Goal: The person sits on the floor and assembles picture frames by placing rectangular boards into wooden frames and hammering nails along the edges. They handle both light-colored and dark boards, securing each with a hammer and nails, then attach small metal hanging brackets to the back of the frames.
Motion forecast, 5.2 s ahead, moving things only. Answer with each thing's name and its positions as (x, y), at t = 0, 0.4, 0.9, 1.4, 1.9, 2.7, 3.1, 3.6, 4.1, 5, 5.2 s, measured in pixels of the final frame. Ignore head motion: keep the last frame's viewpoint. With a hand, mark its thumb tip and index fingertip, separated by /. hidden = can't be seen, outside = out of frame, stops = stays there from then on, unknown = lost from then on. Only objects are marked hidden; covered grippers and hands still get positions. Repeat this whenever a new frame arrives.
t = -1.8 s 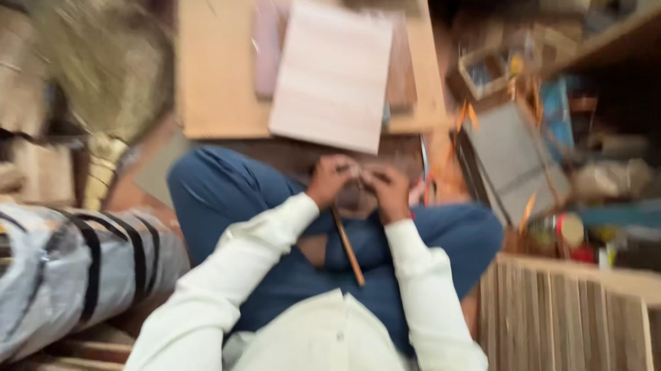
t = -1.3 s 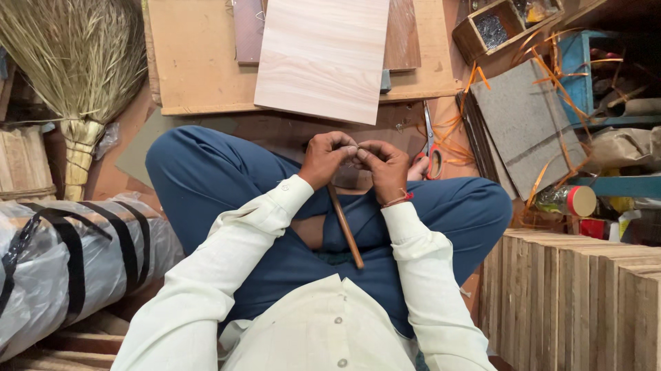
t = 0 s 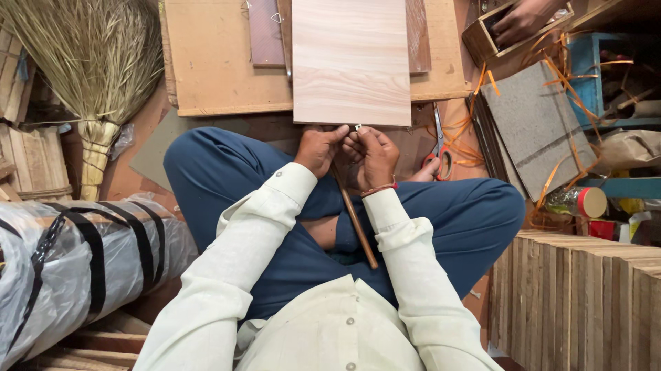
light wood-grain board: (351, 54) (352, 56) (353, 54) (353, 55) (351, 54) (347, 17) (341, 17) (343, 40) (339, 25) (338, 9) (338, 9)
small metal hanging bracket: (358, 128) (360, 128) (363, 129) (363, 130) (365, 130) (350, 85) stops
left hand: (345, 127)/(346, 121) (347, 129)/(347, 121) (341, 132)/(346, 132) (339, 133)/(345, 131) (340, 133)/(344, 131) (288, 74)/(283, 69) (290, 77)/(279, 67) (287, 76)/(278, 69) (282, 75)/(277, 70) (352, 132)/(353, 129) (346, 132)/(347, 129)
right hand: (364, 128)/(361, 128) (366, 130)/(362, 130) (363, 134)/(355, 135) (360, 131)/(355, 133) (361, 131)/(356, 133) (403, 93)/(405, 85) (399, 97)/(408, 79) (373, 153)/(368, 147) (353, 157)/(356, 152) (353, 138)/(351, 132) (349, 134)/(353, 129)

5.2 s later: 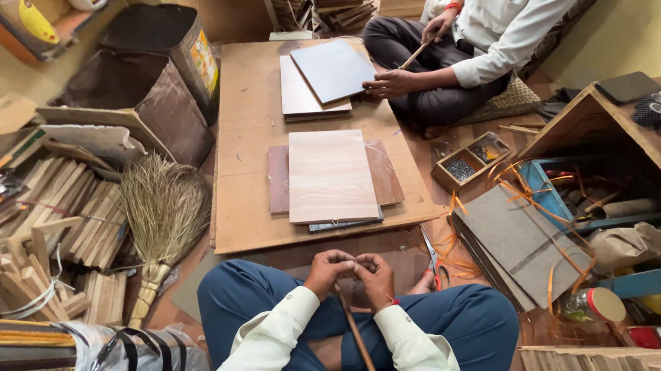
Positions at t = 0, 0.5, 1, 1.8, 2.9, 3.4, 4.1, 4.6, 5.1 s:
small wooden-handled hammer: (354, 328) (354, 328) (356, 316) (347, 307) (362, 257) (364, 258) (359, 262) (382, 245) (380, 298)
left hand: (350, 262)/(351, 259) (335, 248)/(335, 244) (330, 239)/(332, 235) (334, 218)/(337, 220) (339, 223)/(342, 224) (338, 223)/(340, 223) (326, 223)/(329, 222) (328, 225)/(331, 223) (329, 234)/(343, 221)
right hand: (355, 264)/(358, 259) (351, 269)/(353, 267) (346, 290)/(350, 280) (357, 306)/(355, 298) (386, 301)/(389, 286) (388, 303)/(391, 288) (386, 303)/(389, 290) (406, 303)/(409, 287) (393, 333)/(387, 329)

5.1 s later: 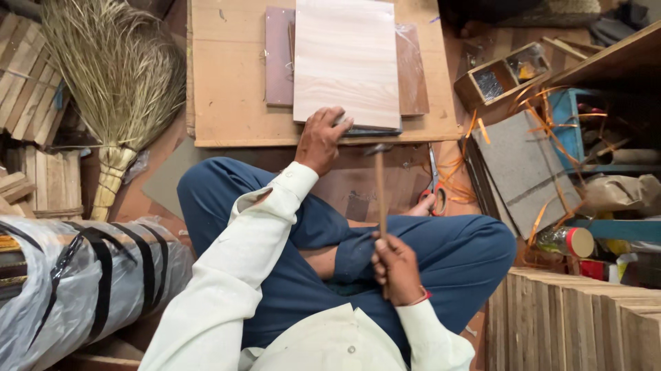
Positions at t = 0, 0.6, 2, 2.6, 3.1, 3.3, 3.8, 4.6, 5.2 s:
small wooden-handled hammer: (381, 211) (340, 211) stops
rectangular wooden frame: hidden hidden hidden hidden hidden hidden (573, 284) outside (400, 84)
left hand: (330, 134)/(349, 122) (301, 104)/(293, 104) (338, 178)/(340, 169) (340, 174)/(340, 162) (336, 174)/(342, 167) (339, 177)/(338, 170) (338, 182)/(330, 165) (387, 168)/(390, 163) (320, 123)/(317, 113)
right hand: (381, 242)/(375, 237) (348, 233)/(348, 223) (301, 173)/(240, 70) unknown

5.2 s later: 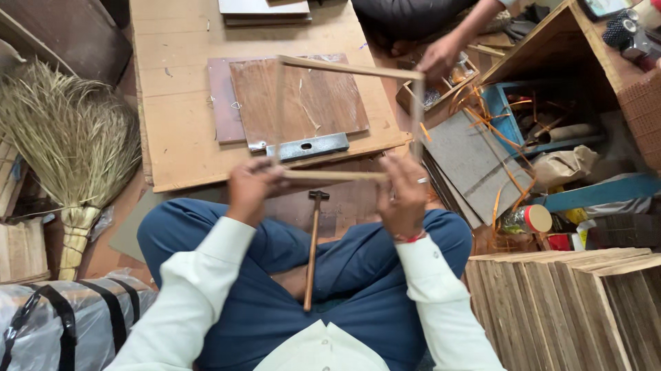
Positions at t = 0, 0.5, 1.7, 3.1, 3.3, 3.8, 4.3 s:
rectangular wooden frame: (346, 120) (282, 115) (277, 116) (282, 115) (282, 114) (273, 107) (273, 107)
dark glossy board: hidden hidden hidden hidden hidden (516, 136) (370, 124)
left hand: (278, 168)/(275, 159) (225, 156)/(222, 154) (207, 160)/(206, 159) (218, 154)/(217, 156) (219, 153)/(218, 155) (208, 148)/(203, 146) (238, 129)/(260, 126)
right hand: (380, 179)/(385, 161) (470, 175)/(476, 172) (465, 222)/(489, 221) (461, 222)/(473, 205) (462, 227)/(467, 220) (569, 196)/(564, 191) (474, 147)/(466, 151)

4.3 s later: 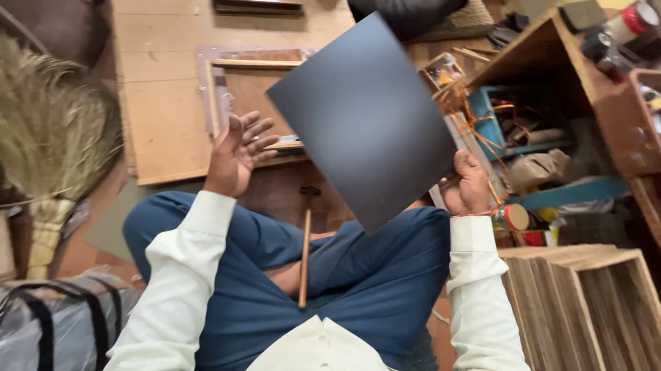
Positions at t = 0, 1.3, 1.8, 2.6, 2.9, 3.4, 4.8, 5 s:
dark glossy board: (364, 122) (320, 142) (302, 91) (274, 106) (274, 106) (275, 106) (259, 104) (259, 113)
left hand: (233, 121)/(254, 119) (246, 120)/(247, 109) (202, 117)/(173, 101) (229, 156)/(207, 128) (226, 159)/(211, 132) (225, 158)/(211, 133) (205, 155)/(192, 135) (205, 153)/(188, 132)
right hand: (463, 149)/(456, 152) (398, 131)/(423, 88) (408, 86)/(403, 84) (343, 150)/(347, 136) (340, 148)/(344, 138) (341, 149)/(345, 140) (332, 143)/(330, 138) (328, 145)/(329, 137)

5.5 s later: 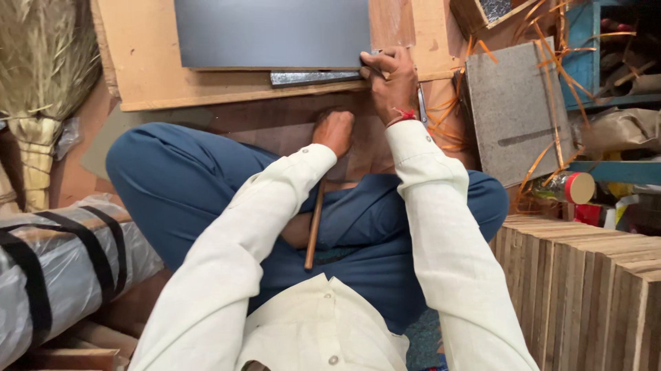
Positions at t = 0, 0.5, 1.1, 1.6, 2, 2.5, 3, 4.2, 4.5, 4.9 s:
small wooden-handled hammer: (317, 206) (317, 206) (317, 206) (317, 206) (346, 194) (388, 114) (379, 115) (450, 129) (476, 130) (458, 127)
dark glossy board: (274, 23) outside outside (281, 10) stops
left hand: (348, 127)/(349, 126) (364, 129)/(368, 124) (343, 45)/(351, 42) (349, 54)/(353, 55) (351, 58)/(357, 58) (354, 60)/(357, 60) (337, 54)/(344, 52) (368, 55)/(378, 50) (358, 130)/(364, 124) (365, 139)/(366, 138)
right hand: (362, 70)/(364, 55) (361, 67)/(360, 54) (363, 63)/(364, 56) (331, 148)/(352, 130) (342, 183)/(340, 187) (390, 160)/(400, 140) (387, 154)/(398, 135) (437, 157)/(429, 142) (448, 165)/(440, 146) (430, 156)/(424, 141)

